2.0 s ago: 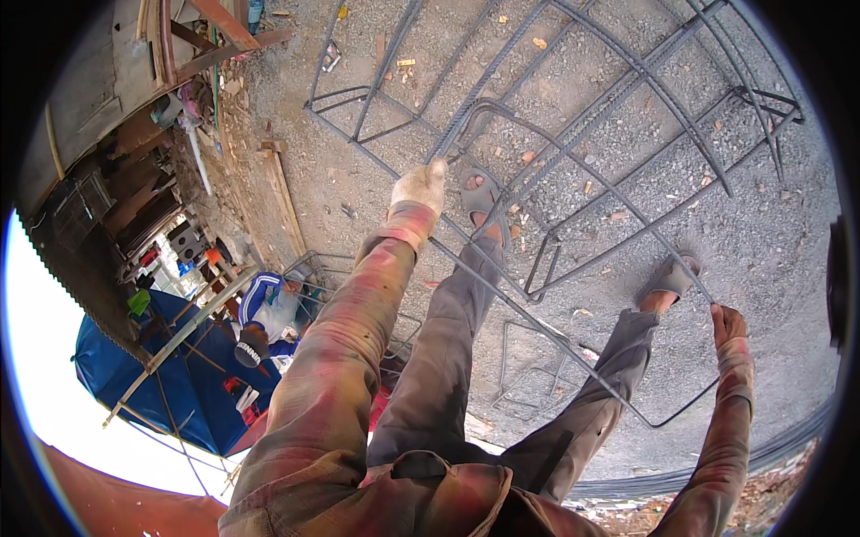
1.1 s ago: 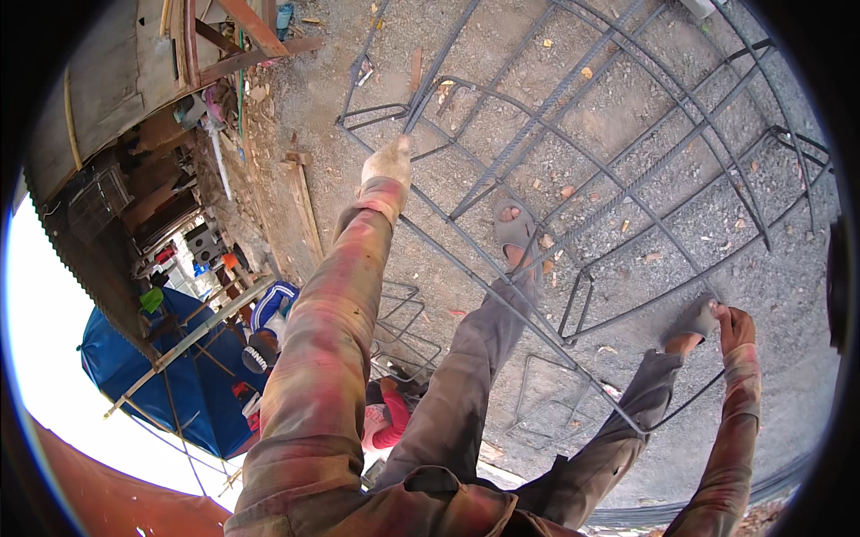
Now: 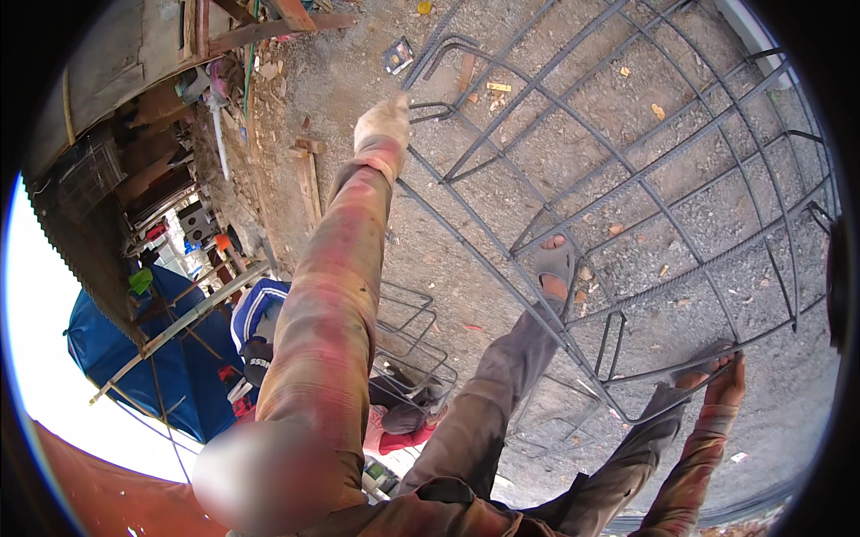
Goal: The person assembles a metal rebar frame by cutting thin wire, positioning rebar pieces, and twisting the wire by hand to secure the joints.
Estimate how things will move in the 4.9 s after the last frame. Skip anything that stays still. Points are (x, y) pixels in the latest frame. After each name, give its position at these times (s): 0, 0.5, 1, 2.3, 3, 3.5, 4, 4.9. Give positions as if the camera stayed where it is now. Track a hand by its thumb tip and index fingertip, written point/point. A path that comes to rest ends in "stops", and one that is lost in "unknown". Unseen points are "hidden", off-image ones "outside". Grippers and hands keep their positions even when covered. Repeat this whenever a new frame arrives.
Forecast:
rectangular rebar stirrup: (571, 228) (567, 206) (554, 176) (519, 203) (530, 208) (529, 202) (469, 164) (472, 166)
left hand: (403, 97)/(395, 111) (415, 103)/(409, 119) (397, 64)/(394, 78) (369, 63)/(348, 76) (297, 51)/(329, 58) (355, 70)/(364, 78) (372, 62)/(367, 81) (399, 53)/(397, 56)
right hand: (744, 360)/(736, 347) (763, 368)/(748, 349) (757, 350)/(738, 324) (593, 396)/(631, 376) (589, 336)/(603, 331) (588, 330)/(617, 314) (556, 325)/(577, 309) (417, 88)/(452, 109)

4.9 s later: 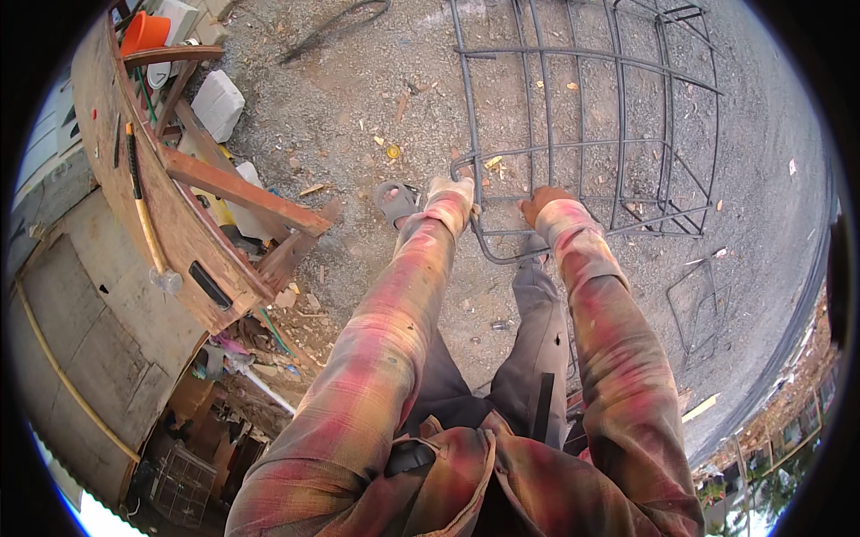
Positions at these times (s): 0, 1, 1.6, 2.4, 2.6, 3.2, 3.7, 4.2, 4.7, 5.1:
rectangular rebar stirrup: (571, 199) (552, 184) (601, 210) (588, 193) stops
rectangular rebar stirrup: (591, 64) (591, 64) (591, 64) (591, 64) (591, 64) (591, 64) (591, 64) (597, 50) (587, 4) outside
left hand: (443, 188)/(439, 192) (460, 205)/(457, 220) (498, 187)/(497, 173) (424, 227)/(418, 198) (358, 238)/(346, 213) (265, 126)/(263, 122) outside outside outside outside
right hand: (496, 193)/(514, 189) (477, 92)/(499, 98) (603, 181)/(594, 186) (575, 213)/(568, 212) (573, 229)/(567, 229) (442, 235)/(440, 235) (494, 155)/(495, 160) (568, 62)/(561, 72) (570, 17)/(560, 24) (584, 10)/(571, 15)

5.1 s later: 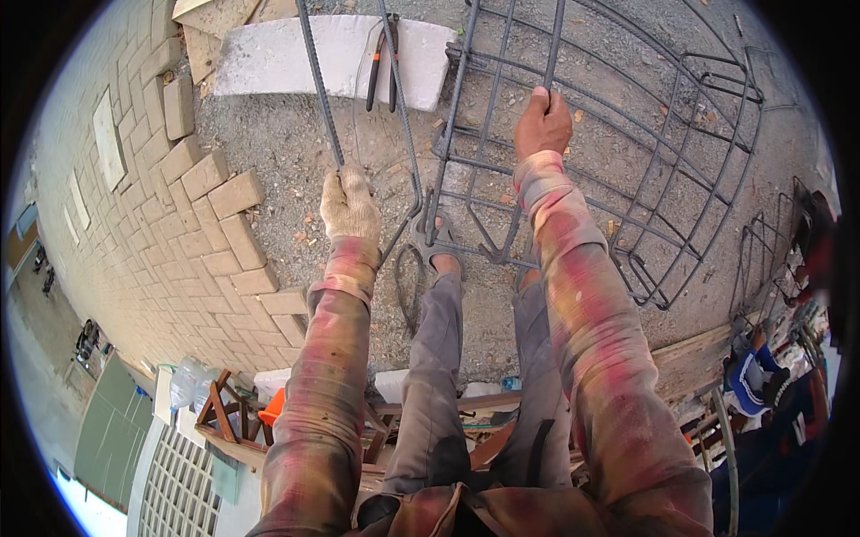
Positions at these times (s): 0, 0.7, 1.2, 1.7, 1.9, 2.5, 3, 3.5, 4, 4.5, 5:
rectangular rebar stirrup: (365, 114) (379, 131) (408, 178) stops
rectangular rebar stirrup: (524, 107) (531, 132) (523, 143) (515, 155) (523, 170) (528, 174) (526, 171) (527, 180) (530, 186) (518, 199) (513, 199)
left hand: (353, 170)/(361, 179) (378, 170)/(381, 183) (470, 224)/(465, 201) (493, 227)/(499, 232) (491, 220)/(489, 225) (478, 246)/(476, 249) (470, 262)/(468, 260) (478, 237)/(483, 250) (477, 257)/(472, 265) (470, 259)/(471, 273) (483, 256)/(480, 268)
right hand: (538, 88)/(535, 104) (547, 112)/(539, 123) (533, 140)/(524, 142) (526, 186)/(536, 181) (549, 203)/(555, 200) (555, 229)/(561, 227) (552, 236)/(557, 233) (555, 233)/(558, 228) (566, 238)/(565, 237) (536, 270)/(531, 273) (538, 261)/(536, 264)

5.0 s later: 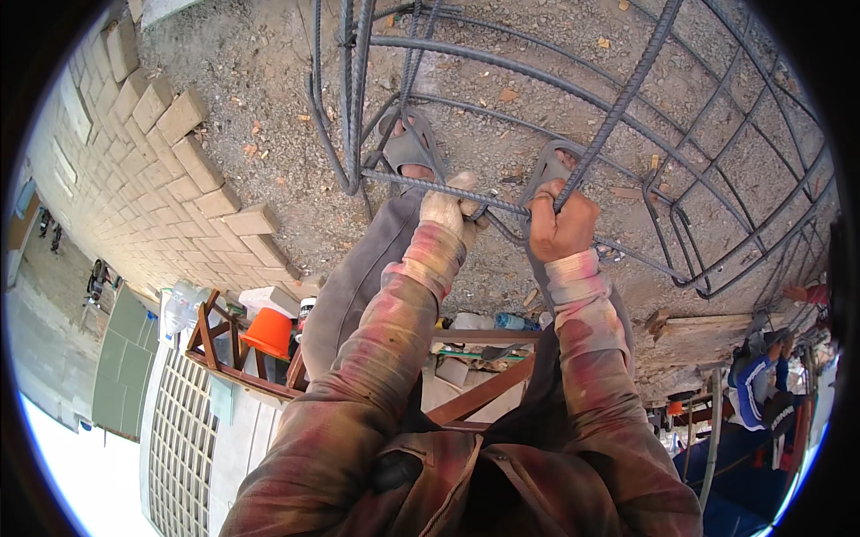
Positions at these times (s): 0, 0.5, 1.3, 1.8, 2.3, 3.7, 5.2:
rectangular rebar stirrup: (333, 60) (333, 60) outside outside outside outside (465, 303)
rectangular rebar stirrup: (517, 94) (514, 83) (506, 22) outside (773, 177) stops
left hand: (466, 173)/(459, 189) (464, 192)/(466, 206) (421, 166)/(399, 146) (391, 38)/(379, 42) (215, 73)/(228, 85) unknown
right hand: (546, 193)/(542, 196) (545, 189)/(544, 193) (460, 208)/(483, 201) (473, 114)/(494, 123) (507, 194)/(515, 176) outside (524, 330)/(506, 328)

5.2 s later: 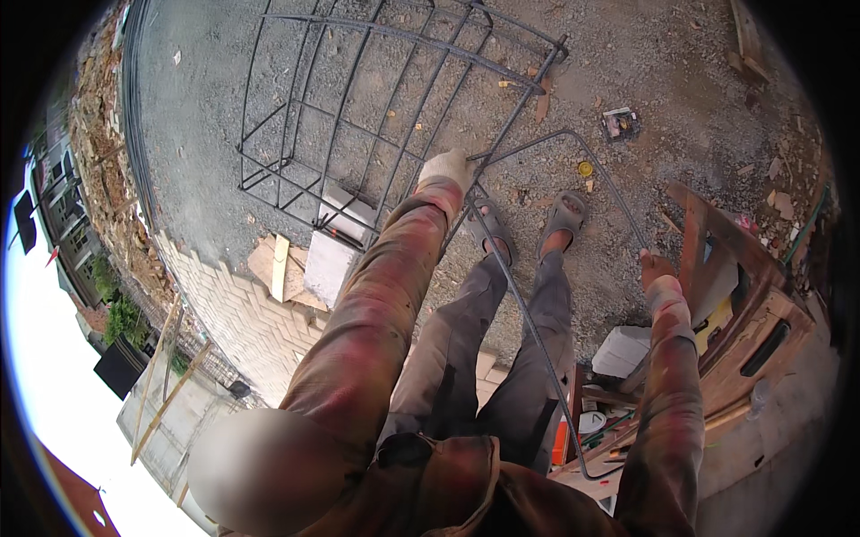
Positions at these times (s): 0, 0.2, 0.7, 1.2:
rectangular rebar stirrup: (571, 282) (560, 276) (512, 245) (525, 210)
left hand: (472, 166)/(460, 164) (463, 159)/(450, 159) (416, 153)/(405, 156) (411, 134)/(398, 137)
right hand: (645, 250)/(648, 265) (636, 237)/(641, 252) (600, 212)/(606, 231) (603, 172)/(612, 185)

